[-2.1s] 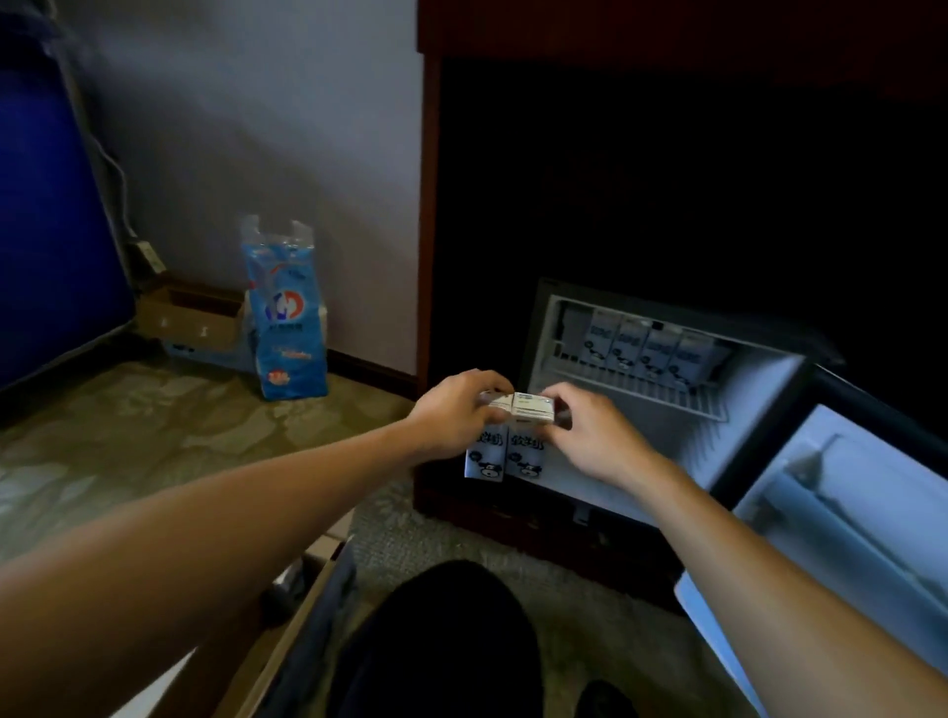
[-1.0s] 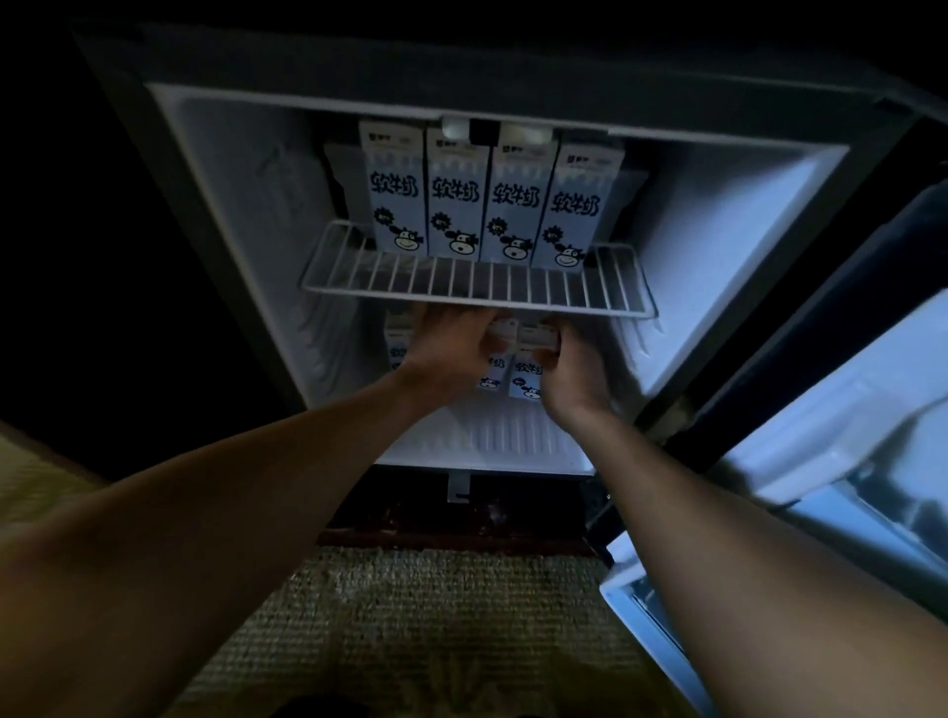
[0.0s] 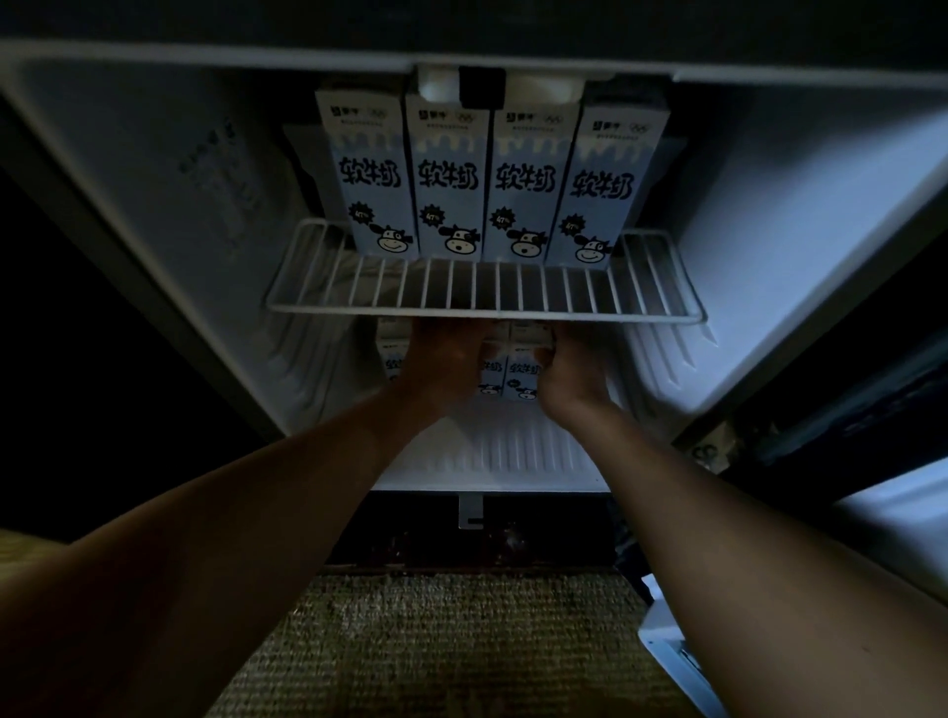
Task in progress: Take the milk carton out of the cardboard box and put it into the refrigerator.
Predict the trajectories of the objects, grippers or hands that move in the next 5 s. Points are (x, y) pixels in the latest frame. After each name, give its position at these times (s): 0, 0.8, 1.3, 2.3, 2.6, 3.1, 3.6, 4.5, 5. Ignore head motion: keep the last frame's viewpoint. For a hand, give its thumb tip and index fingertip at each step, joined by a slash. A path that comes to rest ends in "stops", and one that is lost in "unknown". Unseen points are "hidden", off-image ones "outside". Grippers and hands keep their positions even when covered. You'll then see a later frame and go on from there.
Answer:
blue and white milk carton: hidden hidden hidden outside outside outside hidden outside (554, 488)
left hand: (479, 346)/(481, 327) (469, 401)/(484, 332) (287, 645)/(303, 486) outside outside outside outside outside (496, 493)/(493, 461)
right hand: (552, 351)/(535, 327) (504, 391)/(530, 334) (330, 578)/(365, 421) unknown

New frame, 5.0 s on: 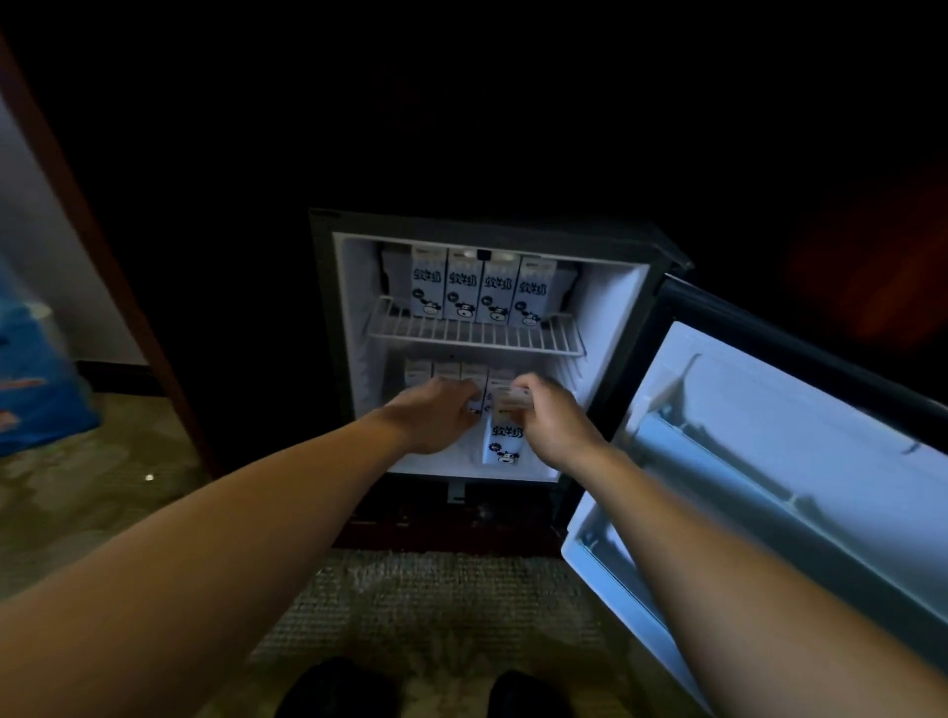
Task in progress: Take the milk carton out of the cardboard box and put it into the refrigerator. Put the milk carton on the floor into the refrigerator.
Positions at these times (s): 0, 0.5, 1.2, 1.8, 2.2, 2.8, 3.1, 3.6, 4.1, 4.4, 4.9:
blue and white milk carton: (507, 425) (518, 408) (519, 395) stops
left hand: (479, 414)/(477, 406) (488, 410)/(496, 373) (480, 408)/(496, 369) (465, 412)/(487, 371) (470, 430)/(485, 384) (668, 469)/(700, 358) outside outside outside outside outside
right hand: (532, 413)/(512, 387) (536, 401)/(528, 367) (513, 370)/(511, 356) (518, 406)/(523, 356) (503, 421)/(503, 381) (749, 472)/(728, 407) outside outside outside outside outside

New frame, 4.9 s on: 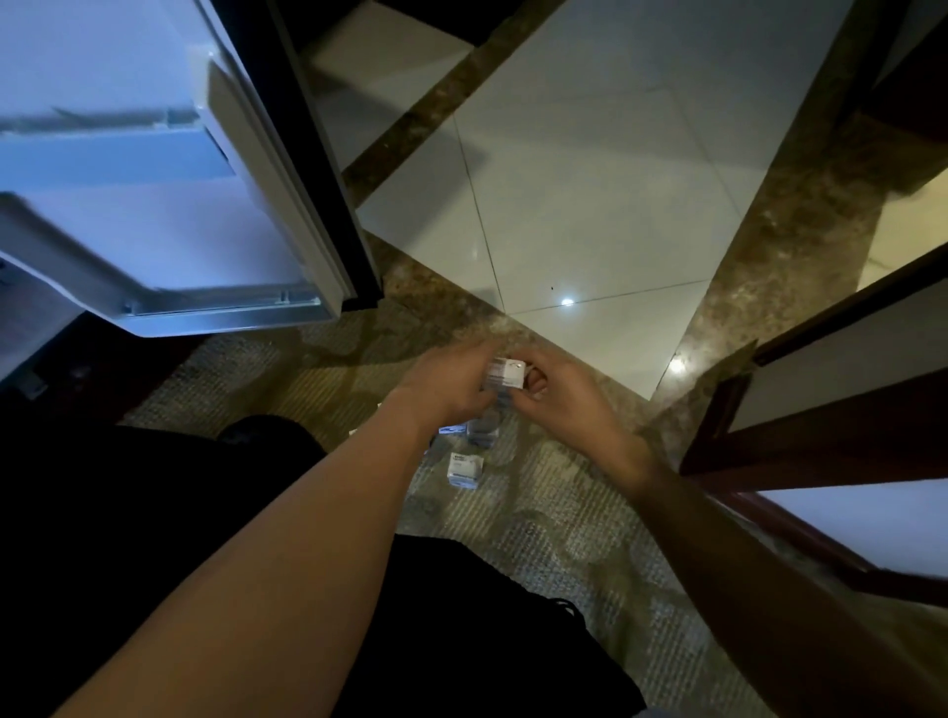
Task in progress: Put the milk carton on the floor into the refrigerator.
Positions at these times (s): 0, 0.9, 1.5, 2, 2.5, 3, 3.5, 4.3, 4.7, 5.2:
blue and white milk carton: (507, 379) (434, 382) (358, 337) outside outside outside outside outside outside outside
blue and white milk carton: (484, 426) (475, 432) (474, 336) (57, 177) outside outside outside outside outside outside
left hand: (496, 389)/(503, 342) (435, 387)/(428, 362) (378, 323)/(373, 291) outside outside outside outside outside outside outside
right hand: (510, 392)/(506, 362) (473, 443)/(480, 418) (476, 344)/(466, 316) (95, 169)/(54, 122) outside outside outside outside outside outside

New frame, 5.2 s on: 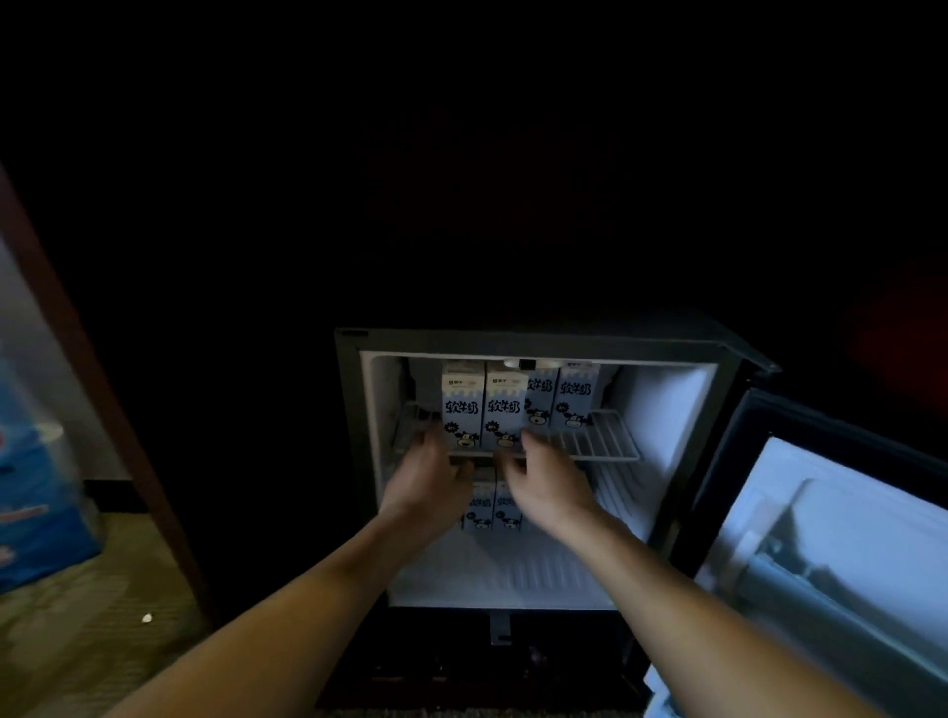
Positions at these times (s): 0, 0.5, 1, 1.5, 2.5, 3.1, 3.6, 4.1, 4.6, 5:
blue and white milk carton: hidden hidden hidden hidden hidden outside outside hidden outside (726, 656)
blue and white milk carton: outside outside outside outside outside outside outside hidden hidden (925, 716)
left hand: (467, 464)/(459, 432) (603, 578)/(579, 492) unknown
right hand: (498, 456)/(504, 450) (682, 607)/(653, 521) unknown

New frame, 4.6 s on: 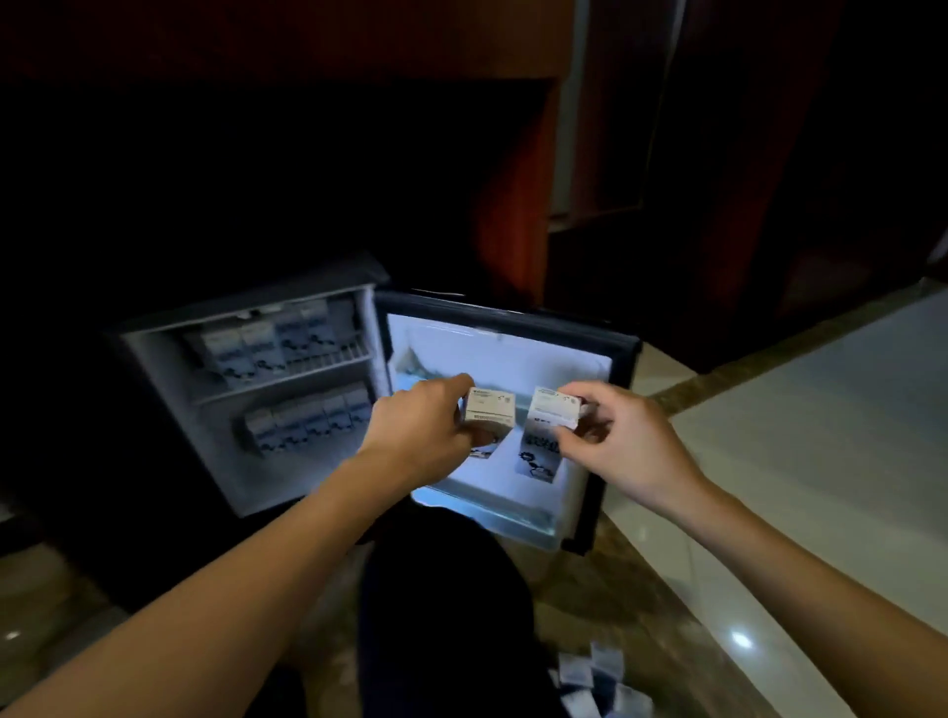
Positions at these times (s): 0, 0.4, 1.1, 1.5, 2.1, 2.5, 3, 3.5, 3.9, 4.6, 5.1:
blue and white milk carton: (487, 422) (303, 389) (260, 363) (269, 384) (277, 393) (285, 378) (315, 335) (322, 331) stops
blue and white milk carton: (547, 434) (361, 379) (295, 343) stops
left hand: (492, 424)/(472, 406) (318, 393)/(295, 384) (269, 367)/(253, 362) (280, 389)/(269, 384) (288, 398)/(278, 389) (294, 378)/(284, 374) (299, 353)/(294, 340) (294, 401)/(292, 367) (299, 402)/(296, 368) (299, 406)/(300, 374) (306, 414)/(311, 367)
right hand: (558, 436)/(557, 398) (376, 381)/(367, 355) (300, 338)/(297, 318) (298, 351)/(309, 326) (302, 359)/(308, 357) (326, 364)/(315, 354) (320, 348)/(323, 353) (344, 351)/(338, 342) (336, 356)/(341, 350) (328, 383)/(345, 348) (335, 393)/(335, 339)

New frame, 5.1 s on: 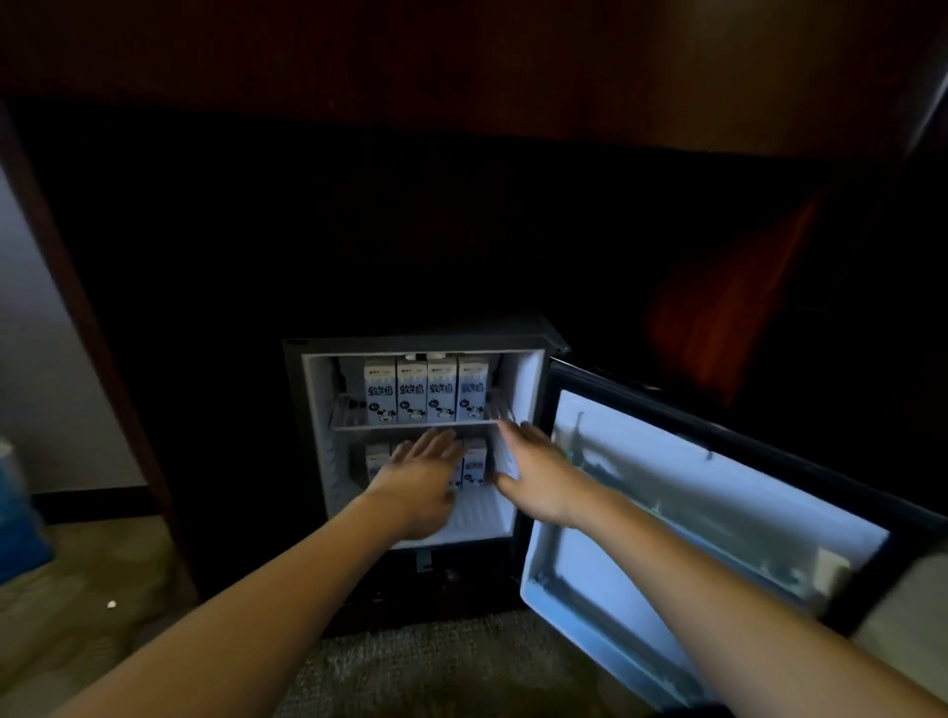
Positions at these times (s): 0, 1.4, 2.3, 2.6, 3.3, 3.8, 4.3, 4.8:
blue and white milk carton: hidden outside outside outside outside outside (608, 561) (434, 504)
blue and white milk carton: hidden outside hidden hidden outside outside (660, 576) (471, 504)
left hand: (454, 486)/(467, 431) outside outside outside outside outside/(771, 708) (626, 544)/(593, 520) (444, 493)/(431, 469)
right hand: (492, 471)/(501, 407) outside outside outside outside outside (669, 574)/(660, 561) (474, 501)/(465, 478)

